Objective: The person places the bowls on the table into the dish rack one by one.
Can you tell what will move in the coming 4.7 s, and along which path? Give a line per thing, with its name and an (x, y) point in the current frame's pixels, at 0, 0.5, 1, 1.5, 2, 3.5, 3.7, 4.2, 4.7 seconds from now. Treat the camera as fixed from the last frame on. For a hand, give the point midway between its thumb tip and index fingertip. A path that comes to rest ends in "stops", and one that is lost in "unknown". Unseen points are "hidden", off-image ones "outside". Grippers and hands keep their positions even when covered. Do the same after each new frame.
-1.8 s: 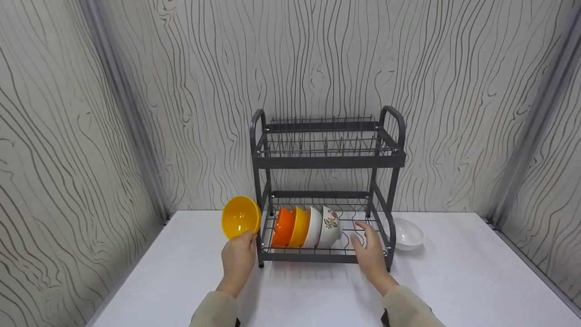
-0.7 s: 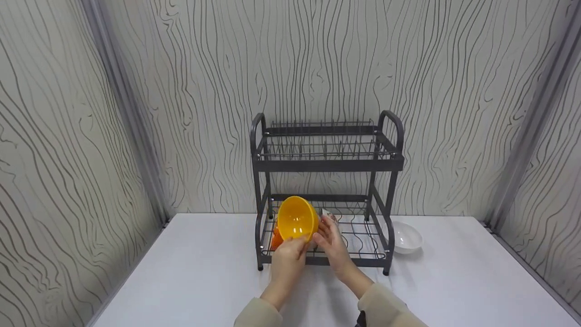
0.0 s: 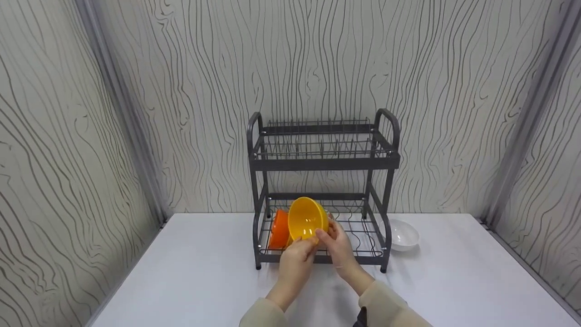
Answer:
yellow bowl: (308, 219) (320, 218) (339, 212) (355, 211) (358, 216) (344, 227) stops
left hand: (326, 252) (324, 250) (312, 256) (310, 264) stops
right hand: (327, 230) (338, 228) (357, 223) (371, 222) (369, 228) (349, 236) (347, 237) stops

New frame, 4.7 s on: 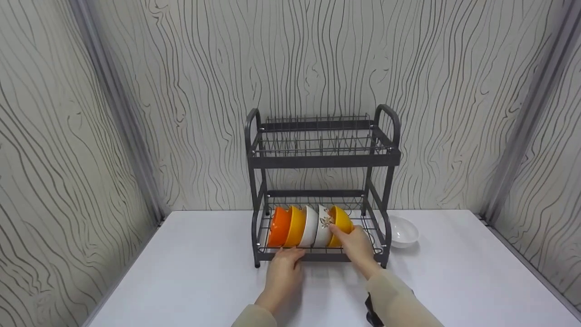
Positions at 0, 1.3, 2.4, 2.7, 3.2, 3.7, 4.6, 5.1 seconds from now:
plain white bowl: (402, 232) (402, 232) (402, 232) (402, 232) (403, 231) (404, 231) (409, 231) (415, 224)
right hand: (345, 236) (382, 225) (400, 246) (399, 248) (402, 252) (402, 256) (411, 253) (416, 248)

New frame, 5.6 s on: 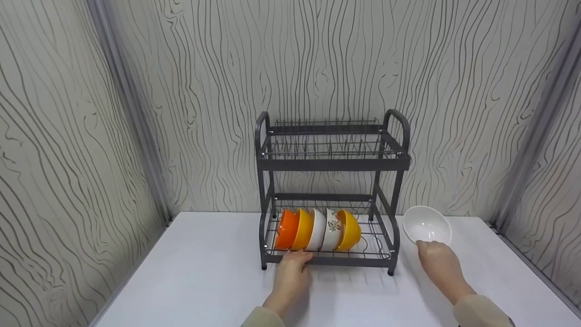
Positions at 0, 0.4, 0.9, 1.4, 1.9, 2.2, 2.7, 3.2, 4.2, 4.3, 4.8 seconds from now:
plain white bowl: (428, 227) (429, 225) (421, 221) (402, 219) (373, 224) (358, 231) (351, 235) (344, 234) (359, 238) stops
left hand: (315, 267) (314, 266) (315, 267) (320, 265) (344, 257) (344, 248) (340, 249) (335, 251) (348, 255) stops
right hand: (427, 253) (429, 249) (423, 249) (407, 249) (381, 254) (369, 260) (362, 265) (363, 257) (385, 234) stops

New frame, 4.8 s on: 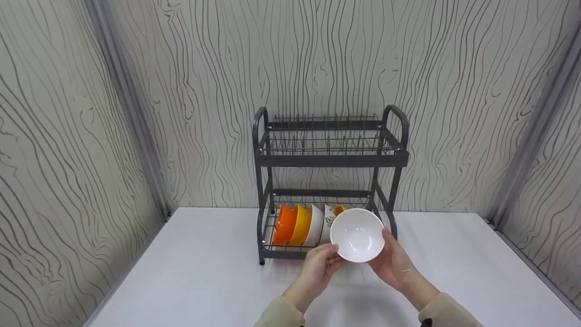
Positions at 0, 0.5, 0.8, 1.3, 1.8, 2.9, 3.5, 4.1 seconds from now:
plain white bowl: (358, 235) (360, 235) (370, 229) (380, 222) (378, 224) (373, 224) (367, 224) (363, 224)
left hand: (347, 252) (347, 252) (336, 251) (328, 250) (325, 253) (326, 261) stops
right hand: (384, 232) (386, 233) (395, 229) (401, 226) (394, 227) (381, 227) (375, 227) (372, 226)

